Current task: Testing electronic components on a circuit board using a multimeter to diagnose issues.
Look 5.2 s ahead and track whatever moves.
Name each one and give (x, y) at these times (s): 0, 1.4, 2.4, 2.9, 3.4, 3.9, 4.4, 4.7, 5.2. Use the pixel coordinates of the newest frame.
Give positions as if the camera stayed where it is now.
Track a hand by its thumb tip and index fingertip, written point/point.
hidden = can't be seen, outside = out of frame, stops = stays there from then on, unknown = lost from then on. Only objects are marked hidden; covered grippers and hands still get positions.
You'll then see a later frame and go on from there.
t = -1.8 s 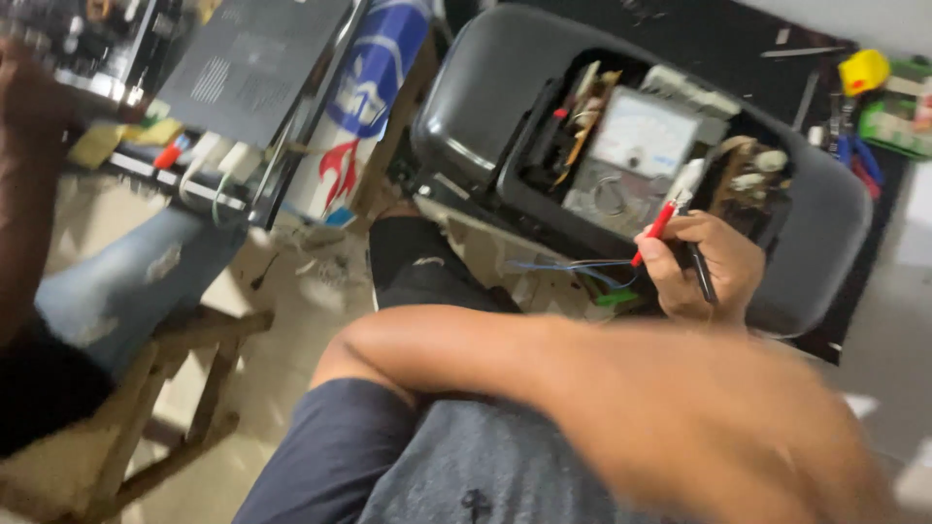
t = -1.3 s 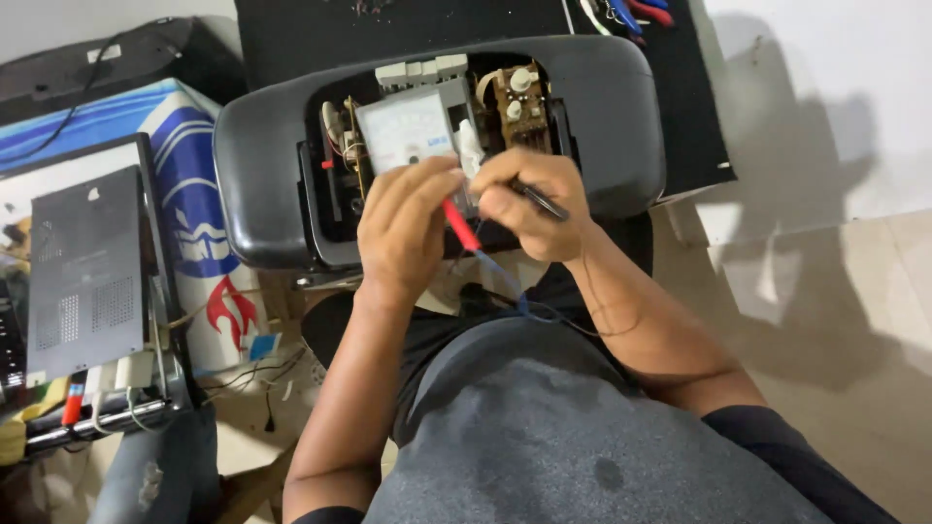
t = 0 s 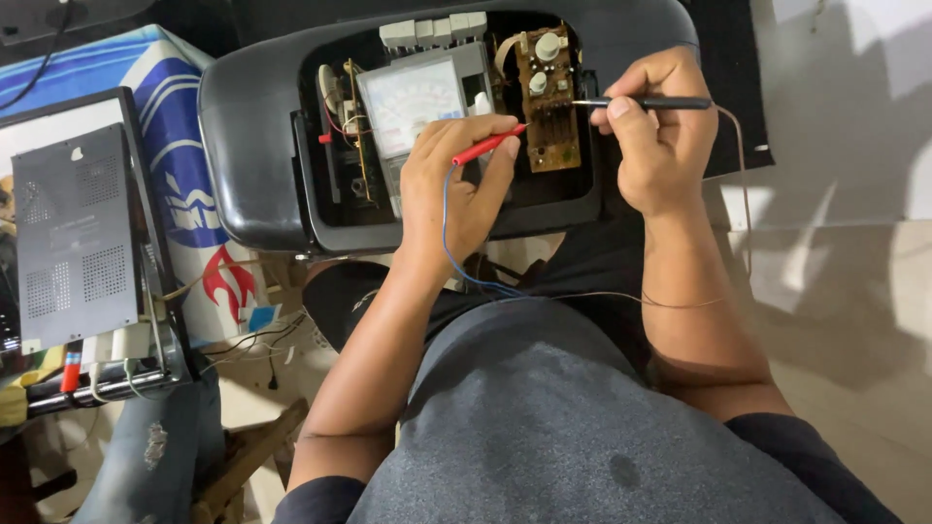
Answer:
black multimeter probe: (650, 102) (629, 109) (628, 116) (628, 116) (615, 119) (627, 112) (628, 113) (629, 113) (616, 127)
left hand: (511, 139)/(515, 129) (510, 161)/(513, 157) stops
right hand: (621, 95)/(617, 93) (606, 113)/(598, 103) (603, 121)/(593, 118) (601, 120)/(593, 118) (592, 119)/(583, 122) (603, 111)/(594, 114) (604, 110)/(593, 117) (605, 110)/(594, 120) (590, 130)/(580, 141)

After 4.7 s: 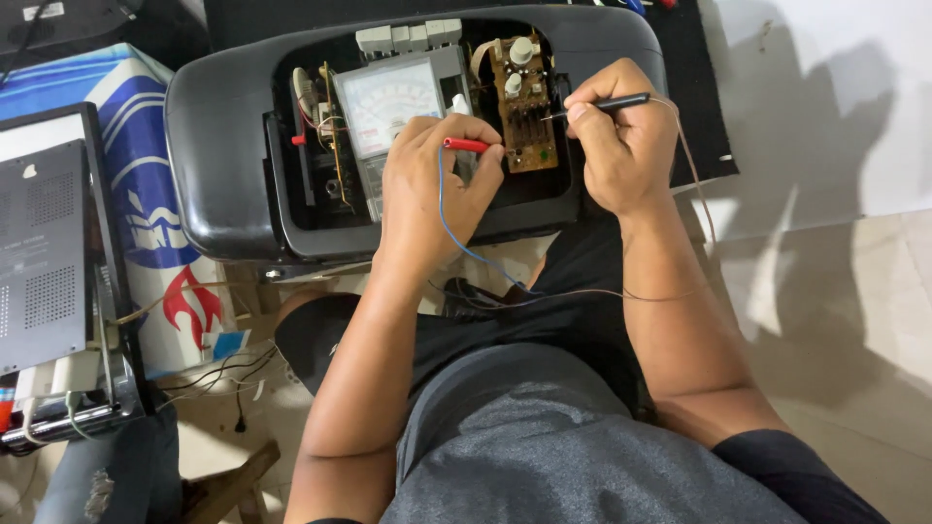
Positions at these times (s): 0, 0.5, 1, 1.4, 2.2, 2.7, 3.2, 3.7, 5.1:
red multimeter probe: (467, 146) (467, 144) (467, 144) (472, 150) (485, 168) (487, 167) (486, 169) (484, 170) (494, 182)
black multimeter probe: (604, 105) (592, 120) (592, 123) (612, 170) (588, 178) (590, 173) (601, 175) stops
left hand: (493, 152)/(493, 151) (493, 153)/(494, 147) (493, 152)/(494, 147) (496, 157)/(495, 148) (504, 153)/(508, 154) (508, 152)/(508, 156) (510, 155)/(511, 156) (508, 152)/(509, 156) (512, 163)/(518, 165)
right hand: (581, 103)/(571, 113) (567, 123)/(558, 135) (566, 127)/(558, 138) (582, 157)/(570, 162) (564, 159)/(557, 168) (561, 150)/(560, 166) (571, 154)/(563, 166) stops

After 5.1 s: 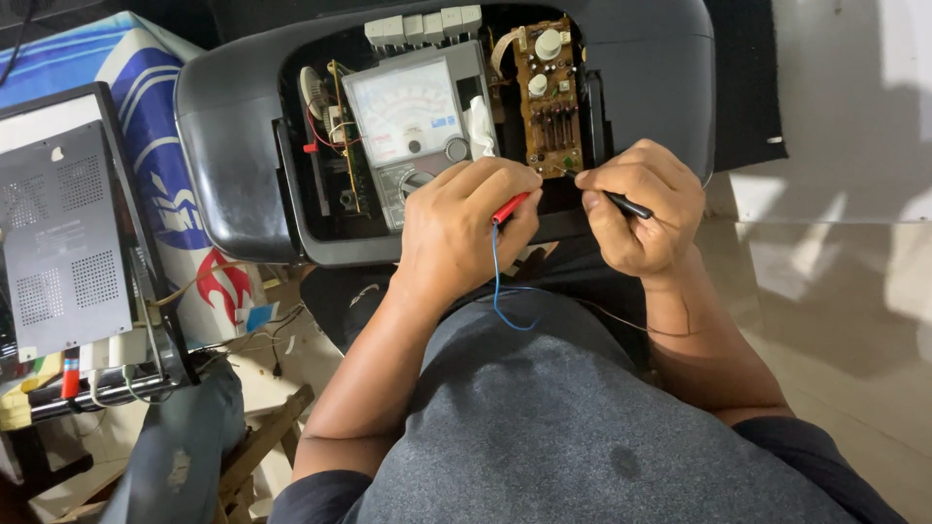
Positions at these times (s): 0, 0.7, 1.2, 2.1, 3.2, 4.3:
black multimeter probe: (622, 202) (623, 200) (623, 200) (629, 197) (627, 161) (624, 130)
right hand: (595, 177)/(583, 188) (596, 175)/(588, 192) (596, 175)/(589, 195) (602, 176)/(588, 186) (606, 147)/(591, 148) (605, 133)/(591, 142)

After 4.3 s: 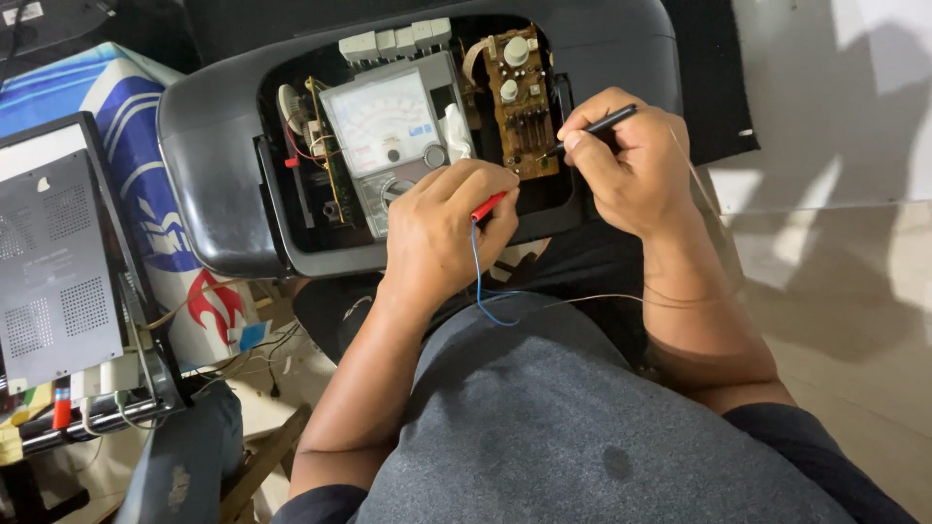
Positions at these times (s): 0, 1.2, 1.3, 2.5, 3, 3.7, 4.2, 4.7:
black multimeter probe: (594, 127) (612, 133) (609, 134) (605, 144) (604, 148) (624, 132) (609, 135) (605, 141)
right hand: (576, 131)/(564, 141) (590, 129)/(582, 141) (588, 130)/(581, 142) (581, 134)/(571, 143) (582, 136)/(571, 146) (615, 116)/(595, 118) (597, 121)/(577, 119) (590, 125)/(571, 125)

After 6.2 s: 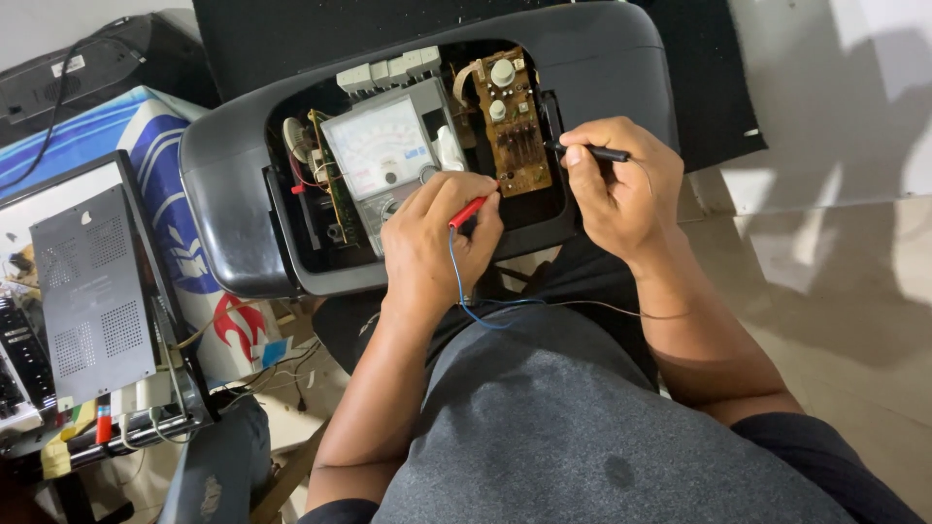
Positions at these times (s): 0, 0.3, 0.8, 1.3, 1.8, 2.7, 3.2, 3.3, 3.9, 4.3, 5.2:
black multimeter probe: (596, 151) (597, 153) (596, 152) (620, 137) (621, 134) (600, 152) (607, 149) (610, 148) (614, 146) (612, 149) (596, 161)
left hand: (492, 192)/(494, 192) (493, 192)/(496, 192) (493, 192)/(496, 193) (492, 187)/(498, 188) (495, 183)/(495, 184) (498, 191)/(497, 186) (481, 201)/(483, 199) (477, 209)/(477, 213) stops
right hand: (582, 137)/(563, 142) (585, 139)/(565, 145) (580, 138)/(561, 143) (611, 130)/(596, 120) (617, 133)/(599, 124) (590, 145)/(571, 148) (597, 147)/(586, 142) (605, 149)/(590, 141) (605, 145)/(598, 139) (599, 141)/(591, 141) (586, 149)/(582, 151)

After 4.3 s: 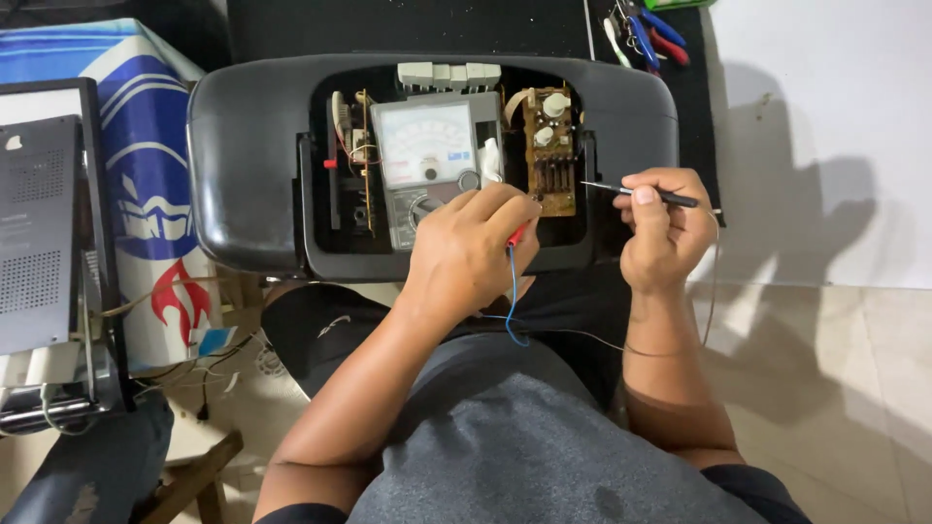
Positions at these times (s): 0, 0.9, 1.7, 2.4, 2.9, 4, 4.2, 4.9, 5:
red multimeter probe: (518, 234) (518, 235) (517, 231) (514, 209) (510, 215) stops
black multimeter probe: (648, 194) (633, 201) (622, 206) (618, 206) (620, 205) (620, 204) (620, 204) (635, 193) (632, 186)
left hand: (526, 215)/(526, 222) (526, 215)/(529, 221) (533, 214)/(532, 218) (529, 201)/(528, 195) (527, 206)/(523, 205) stops
right hand: (640, 184)/(628, 183) (628, 188)/(620, 190) (614, 195)/(605, 199) (610, 196)/(603, 196) (615, 194)/(605, 197) (616, 194)/(604, 196) (615, 194)/(605, 196) (633, 183)/(622, 182) (631, 178)/(622, 174)

